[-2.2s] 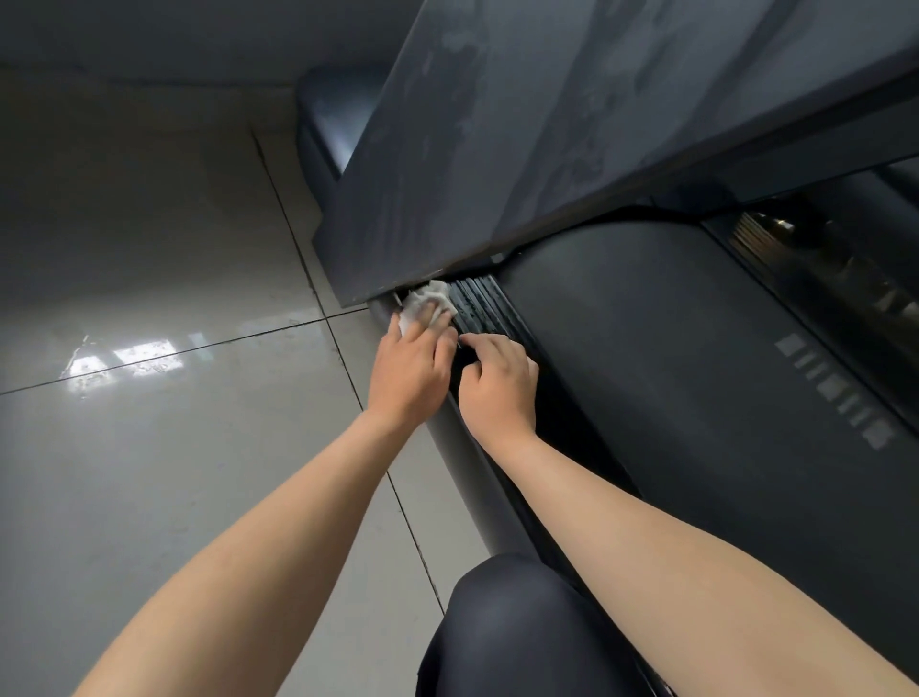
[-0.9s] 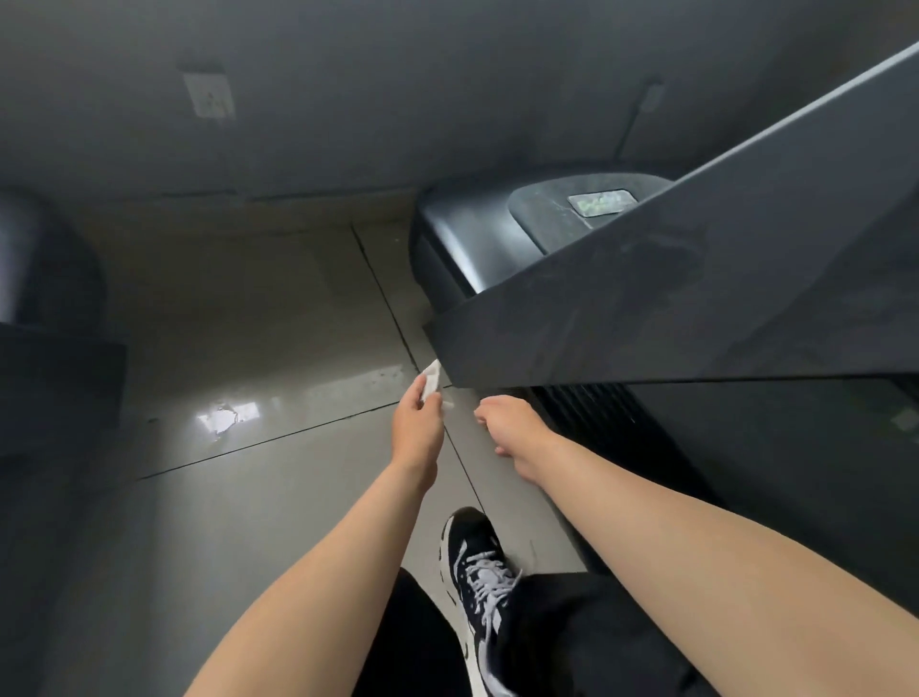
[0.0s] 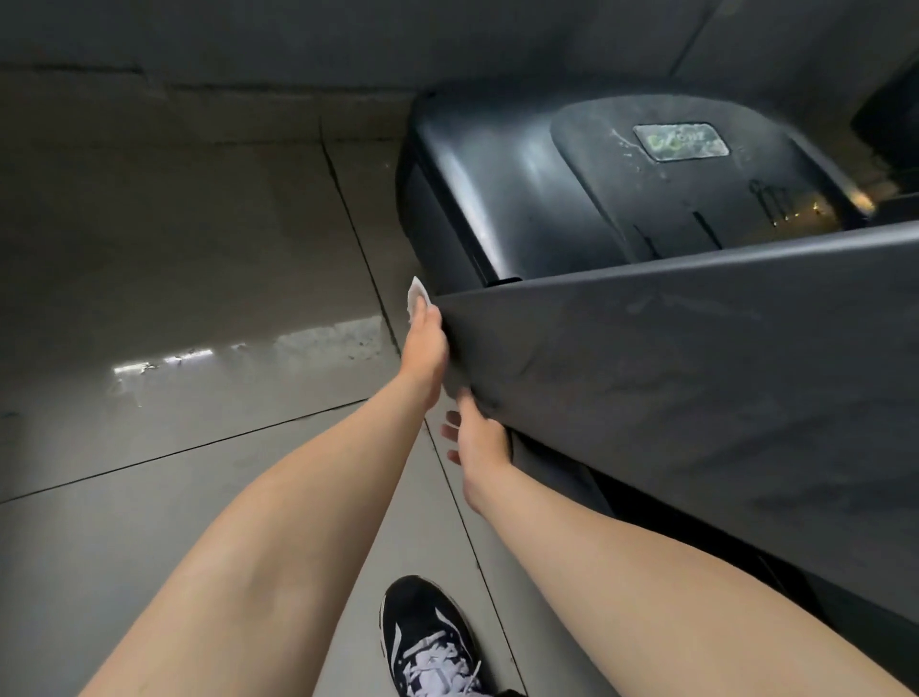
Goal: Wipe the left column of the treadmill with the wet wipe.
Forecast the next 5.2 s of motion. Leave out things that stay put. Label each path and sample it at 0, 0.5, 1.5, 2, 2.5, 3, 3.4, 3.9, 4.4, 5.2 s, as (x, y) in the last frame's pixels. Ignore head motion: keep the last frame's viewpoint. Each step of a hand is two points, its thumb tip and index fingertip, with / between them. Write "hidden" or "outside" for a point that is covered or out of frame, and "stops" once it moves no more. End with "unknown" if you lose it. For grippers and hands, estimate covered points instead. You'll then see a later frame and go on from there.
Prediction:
white wet wipe: (416, 295) (417, 308) (429, 309) (454, 375) (452, 333) (472, 362) (482, 283) (473, 395) (447, 382) (513, 332)
left hand: (432, 303)/(419, 285) (428, 315)/(420, 300) (449, 317)/(434, 301) (487, 392)/(462, 355) (473, 340)/(454, 323) (496, 390)/(474, 346) (503, 325)/(488, 277) (505, 402)/(514, 371) (464, 370)/(452, 368) (547, 384)/(525, 327)
right hand: (464, 387)/(449, 406) (462, 411)/(449, 416) (487, 405)/(467, 421) (513, 414)/(487, 450) (550, 430)/(550, 455) (560, 425)/(617, 418) (563, 435)/(596, 440) (563, 446)/(602, 433) (566, 455)/(597, 445) (578, 460)/(605, 444)

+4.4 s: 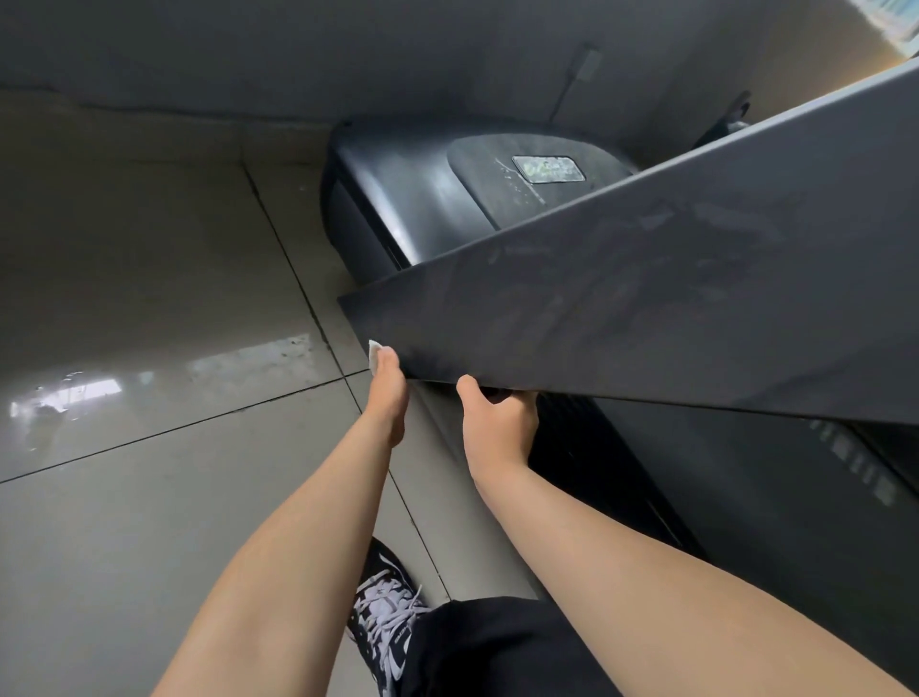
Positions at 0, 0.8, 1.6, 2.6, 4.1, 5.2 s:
white wet wipe: (375, 354) (421, 294) (493, 263) (456, 338) (639, 237) (594, 343)
left hand: (387, 339)/(379, 346) (447, 329)/(430, 292) (522, 307)/(509, 251) (501, 356)/(468, 325) (721, 283)/(622, 211) (699, 372)/(573, 320)
right hand: (465, 381)/(487, 373) (473, 382)/(490, 369) (521, 360)/(546, 347) (521, 378)/(545, 363) (687, 352)/(687, 329) (773, 371)/(763, 354)

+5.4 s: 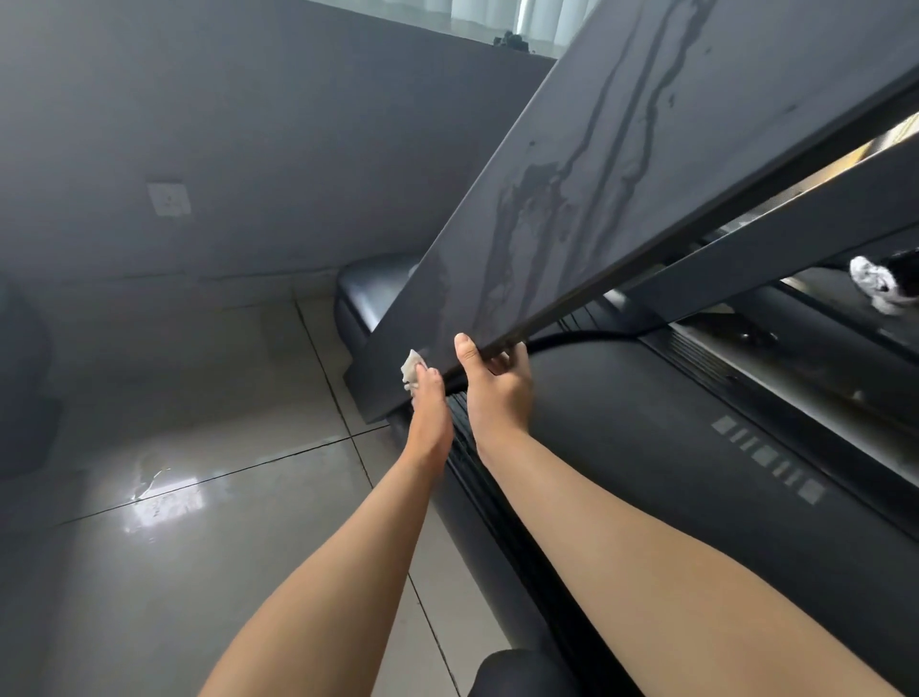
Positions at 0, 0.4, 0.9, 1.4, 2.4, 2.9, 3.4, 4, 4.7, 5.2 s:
white wet wipe: (412, 368) (412, 371) (440, 302) (444, 285) (472, 318) (480, 202) (505, 235) (533, 223) (521, 152) (581, 199)
left hand: (439, 361)/(427, 360) (431, 364)/(427, 371) (462, 320)/(455, 299) (474, 300)/(449, 280) (505, 348)/(473, 319) (526, 238)/(480, 206) (523, 296)/(512, 248) (560, 296)/(557, 234) (535, 182)/(507, 139) (583, 264)/(602, 178)
right hand: (460, 337)/(479, 338) (463, 342)/(481, 343) (470, 330)/(491, 325) (490, 292)/(522, 298) (531, 294)/(553, 296) (560, 250)/(588, 241) (565, 264)/(584, 270) (564, 269)/(587, 268) (594, 226)/(616, 218) (613, 209)/(627, 211)

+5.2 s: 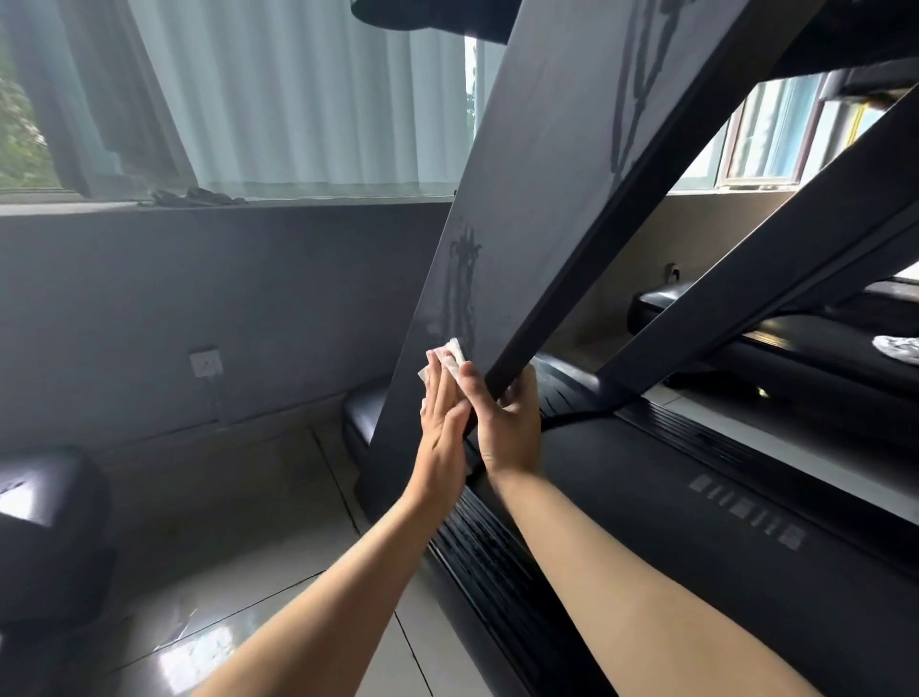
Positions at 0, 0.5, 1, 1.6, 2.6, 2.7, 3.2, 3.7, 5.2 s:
white wet wipe: (448, 356) (436, 318) (452, 276) (482, 294) (477, 219) (463, 202) (495, 203) (532, 191) (585, 59)
left hand: (461, 392)/(454, 345) (448, 337)/(423, 310) (463, 303)/(433, 268) (507, 346)/(487, 286) (490, 250)/(458, 212) (479, 229)/(450, 196) (510, 244)/(481, 188) (548, 256)/(543, 168) (587, 119)/(568, 23)
right hand: (458, 364)/(481, 356) (476, 346)/(494, 339) (500, 312)/(519, 301) (501, 318)/(512, 307) (520, 269)/(542, 264) (520, 269)/(547, 260) (551, 221)/(579, 208) (549, 233)/(576, 212) outside

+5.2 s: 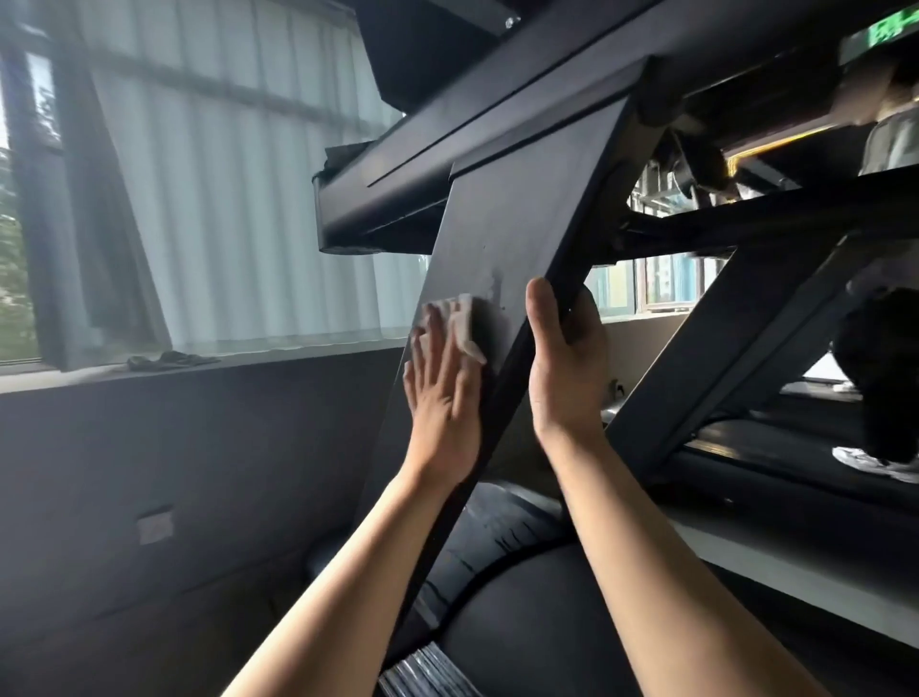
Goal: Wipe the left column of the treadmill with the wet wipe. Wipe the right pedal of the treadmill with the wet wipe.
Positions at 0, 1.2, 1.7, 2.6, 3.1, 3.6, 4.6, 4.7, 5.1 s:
white wet wipe: (459, 323) (529, 162) (588, 141) (418, 411) (375, 514) (274, 632) (241, 588) (247, 579) (267, 545)
left hand: (466, 355)/(447, 305) (538, 206)/(529, 129) (591, 193)/(579, 99) (443, 441)/(413, 397) (384, 530)/(380, 507) (258, 624)/(280, 628) (226, 593)/(232, 581) (231, 585)/(239, 574) (259, 550)/(269, 549)
right hand: (535, 287)/(530, 298) (582, 225)/(554, 237) (622, 208)/(572, 192) (537, 375)/(538, 347) (442, 541)/(436, 532) (279, 630)/(292, 610) (253, 581)/(248, 577) (258, 571)/(256, 569) (273, 542)/(270, 549)

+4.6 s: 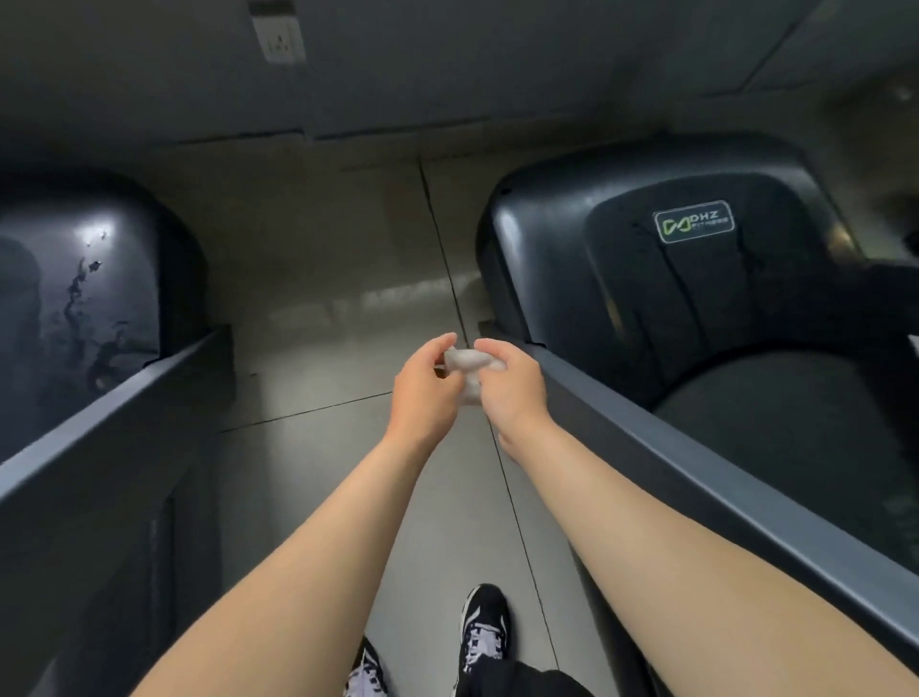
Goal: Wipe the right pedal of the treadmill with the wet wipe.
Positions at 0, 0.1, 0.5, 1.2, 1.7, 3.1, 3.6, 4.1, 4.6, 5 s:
white wet wipe: (470, 366) (477, 354) (511, 311) (815, 389) hidden hidden hidden hidden hidden outside
left hand: (452, 375)/(452, 336) (456, 361)/(462, 327) (497, 313)/(513, 321) (819, 396)/(813, 400) unknown
right hand: (489, 373)/(476, 342) (497, 359)/(487, 331) (524, 320)/(516, 323) (856, 453)/(824, 394) unknown

